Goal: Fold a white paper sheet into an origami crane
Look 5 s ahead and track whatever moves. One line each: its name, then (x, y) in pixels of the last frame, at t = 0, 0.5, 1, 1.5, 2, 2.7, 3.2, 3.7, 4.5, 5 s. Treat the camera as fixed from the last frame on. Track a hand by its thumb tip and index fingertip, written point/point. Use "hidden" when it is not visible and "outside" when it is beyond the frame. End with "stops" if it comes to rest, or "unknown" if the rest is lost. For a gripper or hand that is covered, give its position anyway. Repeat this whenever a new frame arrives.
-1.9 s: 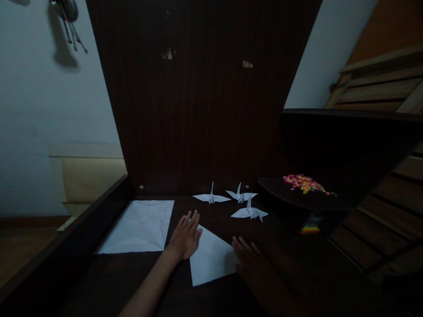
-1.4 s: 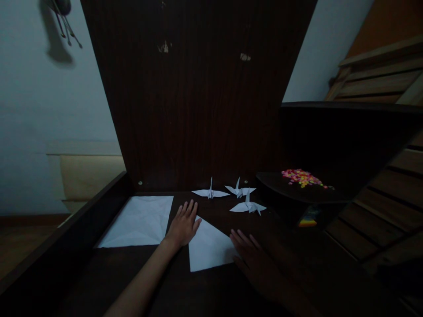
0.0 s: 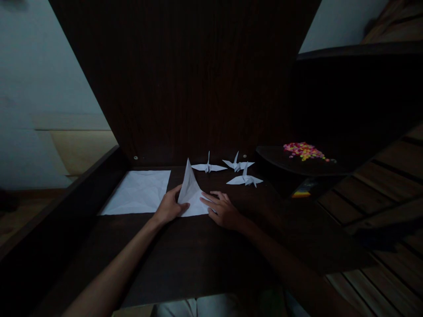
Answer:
white origami paper sheet: (192, 195) (208, 206) (204, 209) (204, 213) (206, 210) (204, 215) (211, 199) (214, 211) (209, 195) (210, 192)
left hand: (189, 203)/(190, 185) (186, 213)/(205, 201) (201, 210)/(207, 205) (202, 232)/(206, 200) (200, 236)/(201, 194) (200, 207)/(197, 200) (198, 198)/(191, 195) (195, 201)/(202, 197) (197, 196)/(200, 198) (197, 195)/(200, 205)
right hand: (209, 210)/(199, 199) (225, 186)/(216, 184) (216, 205)/(205, 201) (211, 209)/(203, 197) (214, 208)/(214, 191) (212, 212)/(211, 196) (212, 204)/(209, 194) (220, 205)/(214, 210) (215, 202)/(216, 198) (220, 198)/(221, 201)

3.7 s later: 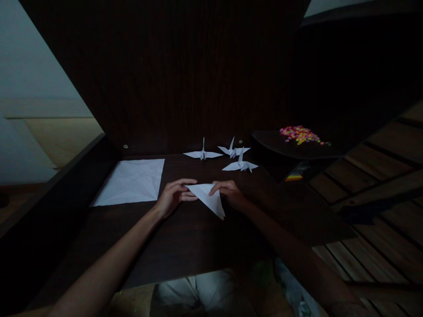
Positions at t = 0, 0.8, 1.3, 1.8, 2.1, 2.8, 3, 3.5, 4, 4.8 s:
white origami paper sheet: (210, 197) (205, 182) (205, 179) (205, 180) (205, 184) (201, 189) (201, 192) (202, 189) (204, 186) (204, 181)
left hand: (190, 189)/(197, 184) (192, 184)/(195, 185) (193, 182)/(196, 192) (202, 198)/(199, 211) (207, 209)/(201, 220) (209, 201)/(208, 211) (206, 192)/(210, 201) (197, 182)/(204, 189) (206, 192)/(209, 201) (206, 194)/(196, 187)
right hand: (215, 191)/(210, 197) (210, 188)/(211, 185) (215, 184)/(217, 187) (219, 172)/(219, 180) (218, 173)/(220, 182) (217, 176)/(217, 187) (216, 176)/(218, 186) (212, 180)/(212, 187) (208, 185)/(211, 197) (208, 184)/(212, 193)

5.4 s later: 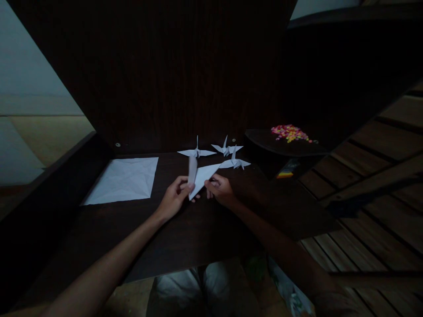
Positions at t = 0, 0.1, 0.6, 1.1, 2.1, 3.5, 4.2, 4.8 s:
white origami paper sheet: (199, 175) (191, 174) (189, 174) (184, 167) (191, 182) (194, 188) stops
left hand: (196, 186)/(193, 182) (193, 182)/(191, 180) (194, 186)/(186, 179) (182, 176)/(170, 178) (182, 175)/(179, 170) (173, 189)/(171, 167) (176, 191)/(164, 166) (190, 200)/(190, 194)
right hand: (203, 182)/(205, 183) (204, 180)/(205, 182) (210, 174)/(207, 177) (214, 171)/(209, 181) (203, 183)/(202, 186) (208, 180)/(209, 174) (206, 188)/(205, 180) (203, 189)/(202, 183)

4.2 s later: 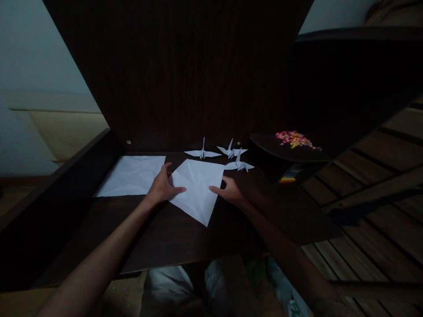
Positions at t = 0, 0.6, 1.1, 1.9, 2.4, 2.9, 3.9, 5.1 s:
white origami paper sheet: (197, 188) (200, 187) (196, 184) (196, 182) (196, 180) (202, 176) (197, 171) (199, 174)
left hand: (182, 189)/(172, 165) (196, 198)/(195, 192) (200, 198)/(196, 180) (195, 199)/(201, 194) (199, 200)/(202, 195) (191, 183)/(182, 163) (192, 185)/(189, 172) (193, 184)/(185, 177)
right hand: (211, 187)/(210, 180) (209, 188)/(208, 183) (206, 194)/(206, 195) (212, 187)/(212, 185) (214, 185)/(212, 183) (220, 174)/(218, 168) (217, 176)/(226, 159) (212, 182)/(218, 168)

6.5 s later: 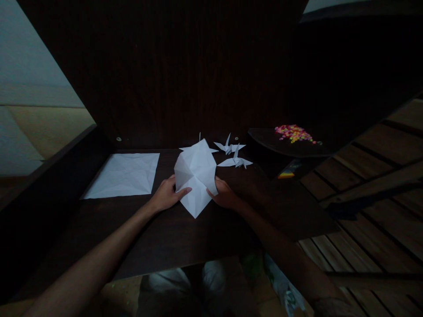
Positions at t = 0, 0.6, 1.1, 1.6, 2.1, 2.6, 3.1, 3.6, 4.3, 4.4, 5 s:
white origami paper sheet: (196, 178) (195, 191) (195, 192) (195, 193) (198, 192) (195, 188) (195, 187) (196, 187) (192, 192) (194, 193) (196, 196)
left hand: (189, 189)/(186, 184) (185, 213)/(189, 200) (181, 204)/(189, 194) (186, 202)/(189, 166) (193, 194)/(195, 185) (188, 197)/(190, 199) (189, 208)/(199, 191) (193, 205)/(201, 194) (180, 186)/(183, 187) (187, 191)/(193, 184) (195, 202)/(199, 184)
right hand: (208, 192)/(201, 182) (204, 212)/(199, 194) (208, 204)/(200, 201) (202, 205)/(199, 192) (199, 206)/(198, 188) (196, 202)/(198, 185) (198, 196)/(198, 183) (204, 194)/(203, 170) (201, 199)/(193, 189) (200, 198)/(193, 189) (200, 197)/(196, 181)

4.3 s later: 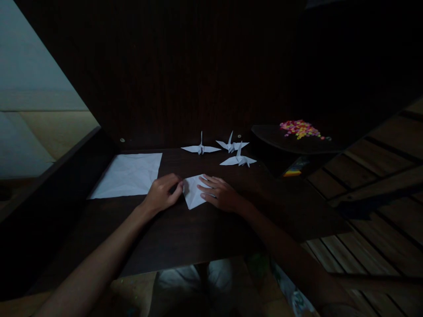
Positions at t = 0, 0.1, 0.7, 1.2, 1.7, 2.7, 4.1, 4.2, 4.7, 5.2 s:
left hand: (183, 185)/(185, 187) (190, 190)/(196, 183) (197, 201)/(202, 184) (198, 202)/(199, 183) (188, 189)/(187, 176) (185, 188)/(186, 185) (187, 182)/(188, 173) (187, 182)/(188, 175) (185, 181)/(188, 179) (182, 189)/(188, 183)
right hand: (204, 198)/(196, 188) (203, 198)/(195, 188) (203, 196)/(199, 180) (203, 191)/(200, 174) (207, 185)/(204, 177) (199, 193)/(195, 186) (200, 179)/(199, 178) (200, 180)/(199, 177) (208, 179)/(200, 179) (201, 182)/(200, 180)

